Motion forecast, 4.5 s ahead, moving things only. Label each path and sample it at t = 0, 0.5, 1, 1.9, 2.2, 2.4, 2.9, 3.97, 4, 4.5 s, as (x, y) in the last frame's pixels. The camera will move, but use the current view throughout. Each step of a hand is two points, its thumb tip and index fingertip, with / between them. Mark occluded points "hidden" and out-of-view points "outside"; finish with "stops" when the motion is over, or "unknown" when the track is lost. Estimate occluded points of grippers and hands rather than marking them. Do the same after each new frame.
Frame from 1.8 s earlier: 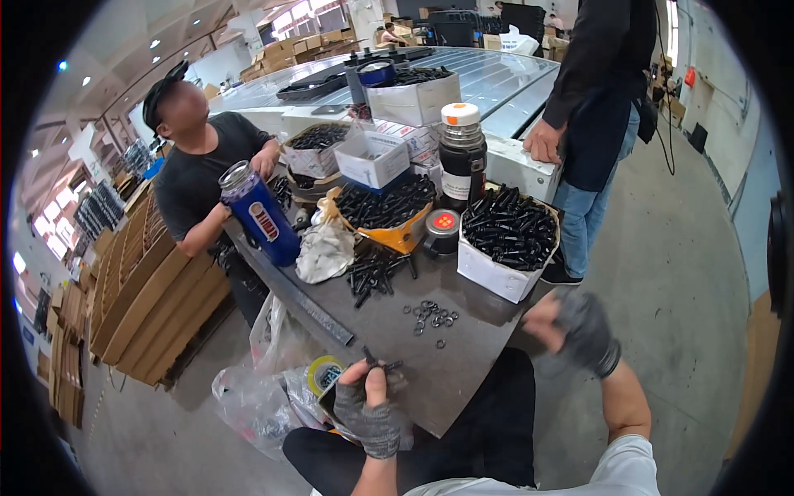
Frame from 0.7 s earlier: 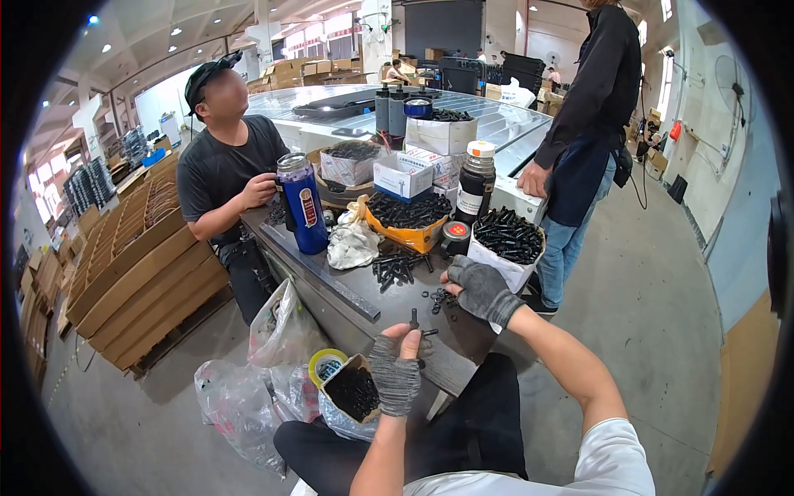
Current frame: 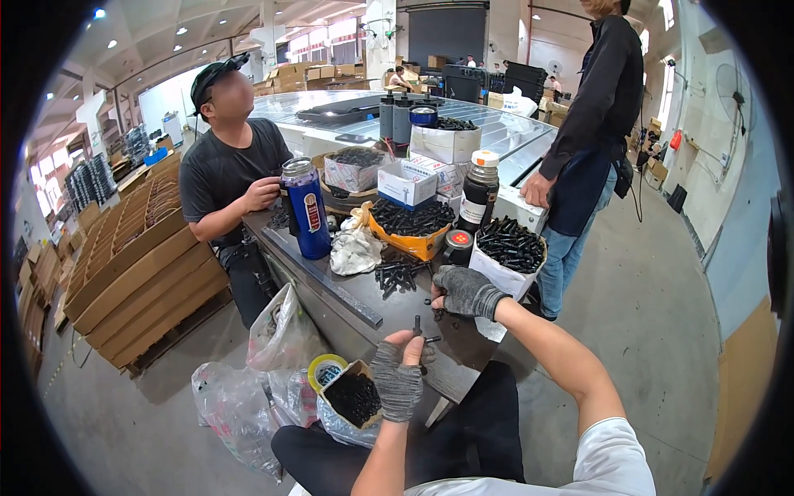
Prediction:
pair of black bolts: (421, 331) (423, 330) (424, 329) (421, 330) (413, 328) (413, 329) (417, 328) (392, 444) (392, 445) hidden
few small black washers: (435, 298) (435, 290) (420, 312) (418, 300) (432, 329) (428, 329) (428, 332) hidden hidden hidden
left hand: (417, 339)/(411, 334) (422, 337)/(416, 333) (422, 336)/(415, 332) (416, 337)/(412, 333) (409, 336)/(403, 332) (410, 335)/(403, 331) (413, 333)/(407, 329) (395, 450)/(392, 442) (393, 450)/(391, 443) (367, 438)/(370, 431)
right hand: (436, 304)/(440, 294) (435, 297)/(436, 294) (425, 313)/(421, 312) (423, 307)/(421, 303) (438, 331)/(435, 325) (437, 337)/(433, 325) (436, 338)/(430, 327) (398, 443)/(391, 436) (397, 444)/(391, 438) (376, 394)/(371, 389)

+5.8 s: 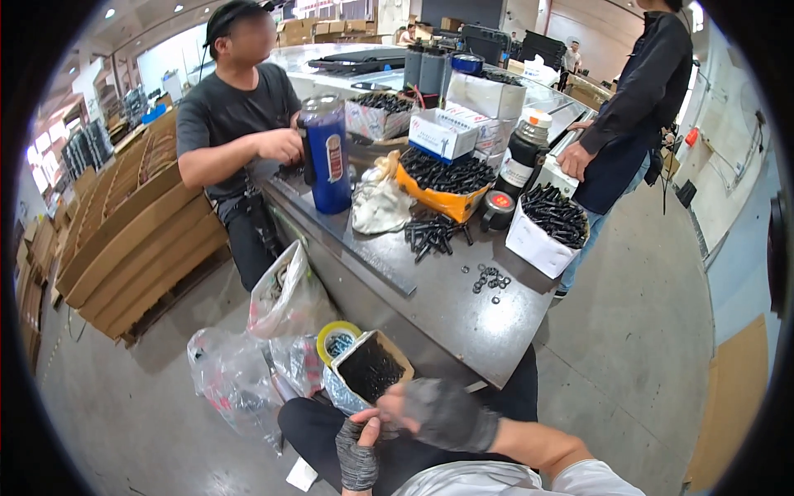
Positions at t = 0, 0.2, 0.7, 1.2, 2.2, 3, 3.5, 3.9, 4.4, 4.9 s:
pair of black bolts: hidden hidden hidden (430, 260) (485, 336) (498, 347) (491, 342) (476, 318) stops
left hand: (374, 422)/(377, 413) (392, 409)/(395, 403) (408, 416)/(411, 408) (401, 392)/(402, 380) (477, 346)/(483, 322) (489, 354)/(494, 336) (494, 348)/(490, 334) (470, 325)/(466, 317) stops
right hand: (400, 405)/(386, 390) (449, 269)/(438, 251) (418, 257)/(407, 243) (442, 269)/(436, 255) (487, 344)/(482, 330) (502, 352)/(501, 338) (507, 341)/(509, 334) (501, 267)/(499, 254) (479, 272)/(474, 263) (478, 271)/(476, 263)

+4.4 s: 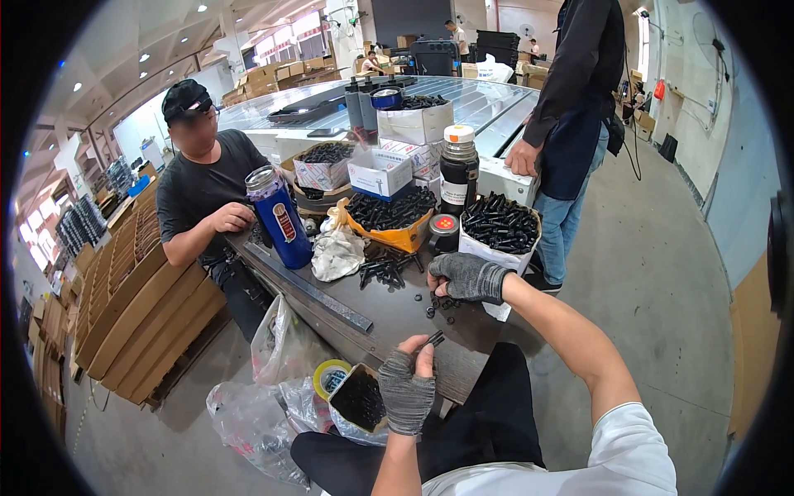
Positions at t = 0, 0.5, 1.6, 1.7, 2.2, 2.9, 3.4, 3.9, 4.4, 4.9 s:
pair of black bolts: (433, 340) (433, 340) (417, 324) (418, 324) (417, 325) (411, 316) (409, 318) (403, 318) (402, 325) (434, 337)
few small black washers: hidden (436, 292) (439, 292) (440, 292) (438, 294) (424, 310) (415, 309) hidden hidden hidden
left hand: (428, 346)/(425, 339) (430, 346)/(426, 338) (412, 333)/(407, 325) (414, 333)/(408, 324) (414, 332)/(407, 324) (409, 329)/(402, 320) (410, 329)/(403, 322) (404, 327)/(398, 324) (401, 336)/(395, 331) (433, 345)/(425, 336)
right hand: (442, 293)/(436, 286) (440, 293)/(438, 286) (447, 294)/(441, 288) (447, 295)/(440, 291) (445, 297)/(444, 291) (430, 316)/(428, 307) (423, 320)/(418, 311) (421, 338)/(409, 325) (414, 329)/(410, 313) (444, 342)/(440, 322)

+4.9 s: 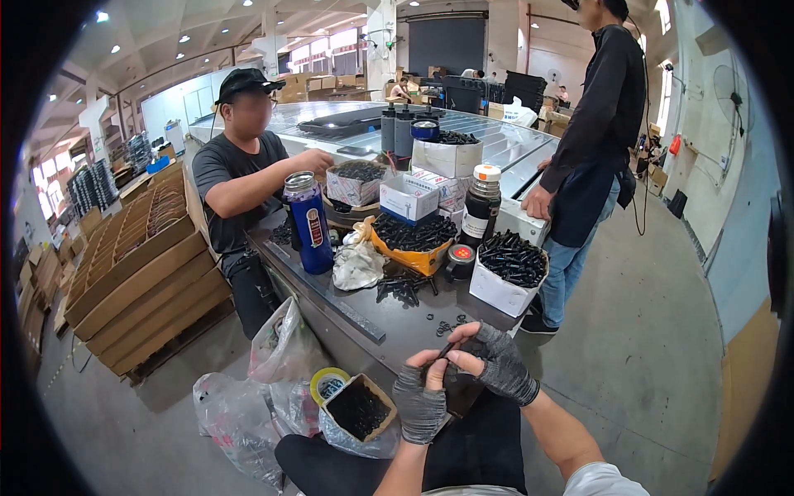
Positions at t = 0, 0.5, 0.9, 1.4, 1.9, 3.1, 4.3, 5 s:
pair of black bolts: (444, 352) (450, 362) (448, 378) (453, 379) (422, 399) (320, 442) hidden hidden
clear plastic bag with red print: (223, 399) (223, 399) (223, 399) (223, 399) (223, 399) (223, 399) (218, 392) (231, 425)
left hand: (442, 360)/(435, 351) (447, 369)/(441, 359) (447, 381)/(440, 375) (456, 383)/(447, 374) (422, 406)/(417, 396) (317, 448)/(317, 441) (250, 461)/(253, 453) (248, 471)/(246, 465)
right hand: (454, 357)/(452, 340) (460, 364)/(459, 353) (472, 340)/(468, 335) (480, 340)/(476, 337) (474, 341)/(472, 337) (285, 400)/(272, 394) (219, 390)/(221, 390) (223, 426)/(222, 425)

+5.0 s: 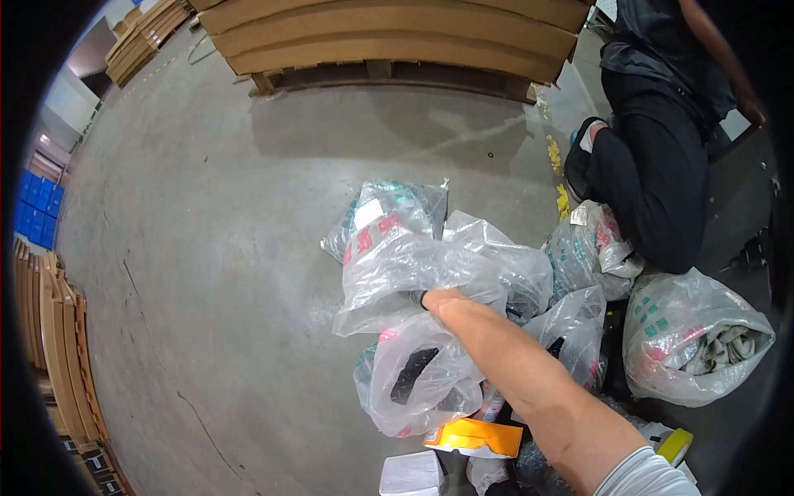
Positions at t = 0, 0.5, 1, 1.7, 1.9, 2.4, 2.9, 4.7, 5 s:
clear plastic bag with red print: (403, 275) (409, 277) (402, 258) (521, 330) stops
left hand: outside outside/(479, 488) outside outside outside outside outside unknown
right hand: (386, 270)/(383, 263) (411, 248)/(402, 251) (416, 246)/(415, 252) unknown

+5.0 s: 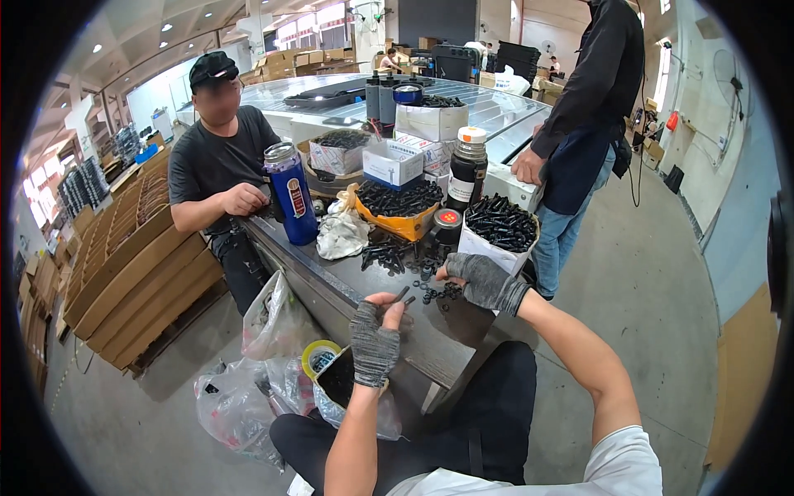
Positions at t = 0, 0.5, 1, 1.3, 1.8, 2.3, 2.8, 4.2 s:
pair of black bolts: (401, 298) (401, 303) (402, 304) (402, 305) (403, 304) (403, 302) (403, 301) (428, 297)
left hand: (399, 306)/(393, 299) (400, 311)/(394, 304) (399, 313)/(393, 306) (400, 311)/(395, 305) (400, 312)/(396, 304) (400, 311)/(395, 303) (400, 308)/(395, 300) (429, 302)/(424, 298)
right hand: (455, 283)/(441, 279) (475, 282)/(463, 274) (466, 284)/(465, 279) (464, 287)/(460, 279) (470, 296)/(464, 288) (467, 300)/(469, 289) (471, 300)/(473, 289) (436, 290)/(443, 285)

